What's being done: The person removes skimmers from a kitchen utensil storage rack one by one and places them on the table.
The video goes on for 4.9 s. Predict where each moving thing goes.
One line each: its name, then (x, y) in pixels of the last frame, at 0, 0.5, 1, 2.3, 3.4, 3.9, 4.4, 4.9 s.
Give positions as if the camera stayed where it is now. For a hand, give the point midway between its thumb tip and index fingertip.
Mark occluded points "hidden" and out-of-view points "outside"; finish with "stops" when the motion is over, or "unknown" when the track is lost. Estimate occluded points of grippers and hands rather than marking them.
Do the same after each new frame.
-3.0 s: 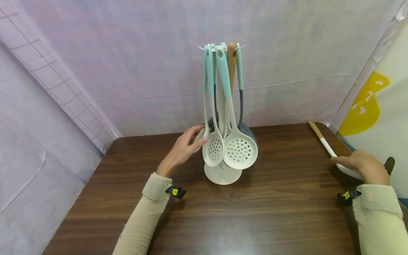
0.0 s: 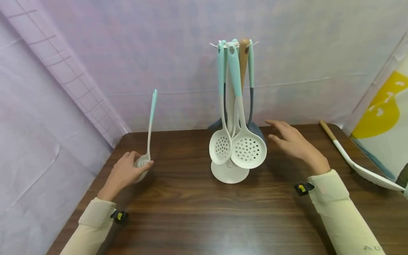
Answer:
white skimmer with mint handle: (149, 138) (132, 158) (126, 161) stops
wide gray skimmer with mint handle: (252, 106) (252, 106) (252, 106) (252, 107) (261, 106) (274, 100) (299, 123) (316, 140)
left hand: (146, 159) (124, 173) (119, 173) (126, 168) (137, 148) (162, 140) (195, 137) (217, 133)
right hand: (264, 128) (254, 124) (253, 126) (253, 125) (256, 122) (266, 119) (292, 136) (312, 138)

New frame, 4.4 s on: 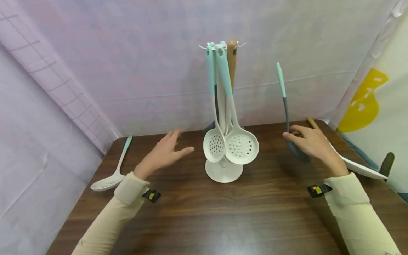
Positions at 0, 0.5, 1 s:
wide gray skimmer with mint handle: (288, 120) (305, 136) hidden
left hand: (188, 139) (210, 133) unknown
right hand: (282, 133) (301, 134) unknown

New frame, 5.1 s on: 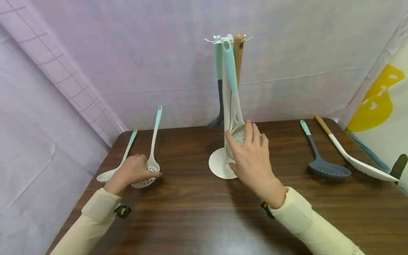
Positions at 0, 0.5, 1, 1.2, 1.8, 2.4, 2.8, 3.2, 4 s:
white perforated spoon with mint handle: (152, 150) (148, 156) (148, 157) (148, 157) (148, 157) (148, 157) (148, 157) (148, 157) hidden
right hand: (227, 148) (227, 148) (222, 150) (222, 149) (220, 150) (221, 151) (222, 153) (221, 155) unknown

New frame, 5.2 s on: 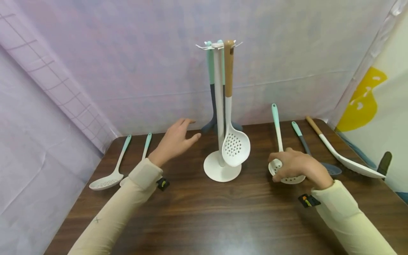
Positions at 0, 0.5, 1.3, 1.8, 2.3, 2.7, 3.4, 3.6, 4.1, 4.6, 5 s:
large round white skimmer with mint handle: (280, 143) (279, 149) (277, 150) (277, 150) (276, 148) (277, 153) stops
narrow gray skimmer with mint handle: (214, 103) (214, 103) (214, 103) (212, 103) (209, 101) (200, 98) (182, 125) (182, 133) (176, 153) (166, 153) (166, 154)
left hand: (197, 128) (207, 127) (208, 131) (206, 130) (203, 129) (197, 126) (173, 154) (170, 164) (166, 175) (159, 170) (164, 170)
right hand: (268, 171) (269, 172) (270, 171) (269, 170) (264, 162) (258, 149) (241, 147) (234, 146) (224, 150) (221, 152) (221, 152)

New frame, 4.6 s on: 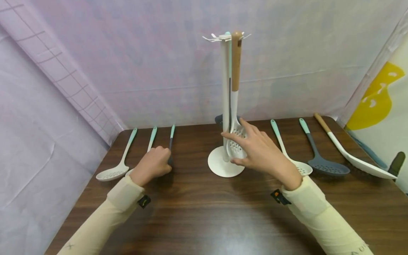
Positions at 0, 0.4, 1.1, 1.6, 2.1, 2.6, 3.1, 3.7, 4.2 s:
white perforated ladle with wooden handle: (234, 105) (235, 104) (235, 105) (235, 105) (236, 104) (240, 103) (250, 99) (253, 136) hidden
left hand: (164, 164) (168, 164) (180, 171) (178, 170) (180, 171) (180, 165) (190, 144) (207, 122) unknown
right hand: (225, 147) (226, 148) (227, 147) (229, 149) (229, 149) (231, 150) (239, 151) (243, 166) unknown

